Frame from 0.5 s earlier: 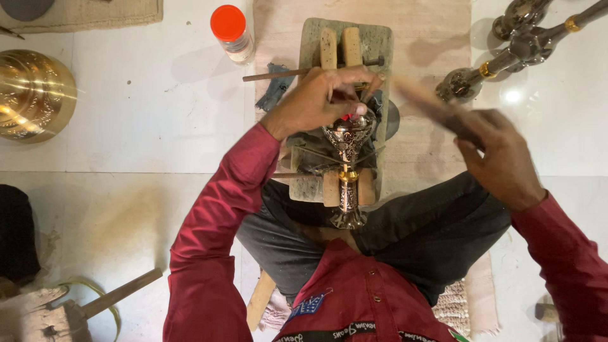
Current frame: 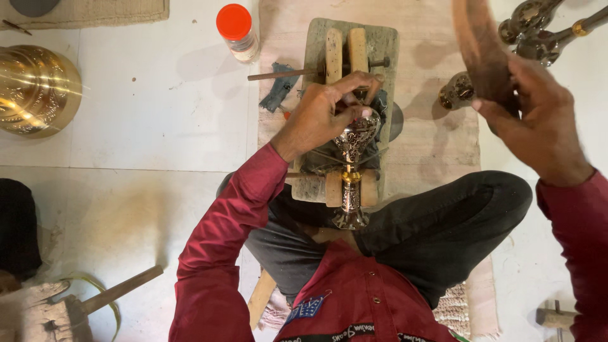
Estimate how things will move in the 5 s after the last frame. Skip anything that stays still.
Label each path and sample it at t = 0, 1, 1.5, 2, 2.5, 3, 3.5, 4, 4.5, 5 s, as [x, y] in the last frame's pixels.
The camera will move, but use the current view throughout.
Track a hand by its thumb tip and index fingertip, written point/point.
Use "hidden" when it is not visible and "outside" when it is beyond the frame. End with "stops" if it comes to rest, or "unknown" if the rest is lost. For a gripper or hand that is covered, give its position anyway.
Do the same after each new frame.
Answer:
flat wooden striking stick: [485, 55] [454, 82] [484, 60] [475, 82] [467, 91] [440, 129] [470, 105] [446, 133] [473, 95] [460, 72]
left hand: [366, 113]/[375, 79] [367, 114]/[380, 79] [367, 115]/[383, 82] [367, 115]/[384, 84] [366, 116]/[385, 90] [366, 115]/[388, 86] [365, 116]/[390, 88] [359, 113]/[373, 83] stops
right hand: [478, 108]/[489, 61] [472, 110]/[483, 64] [473, 109]/[478, 67] [477, 110]/[487, 64] [474, 112]/[482, 70] [447, 149]/[444, 113] [478, 126]/[487, 86] [459, 150]/[453, 111] [480, 111]/[470, 76] [479, 101]/[482, 52]

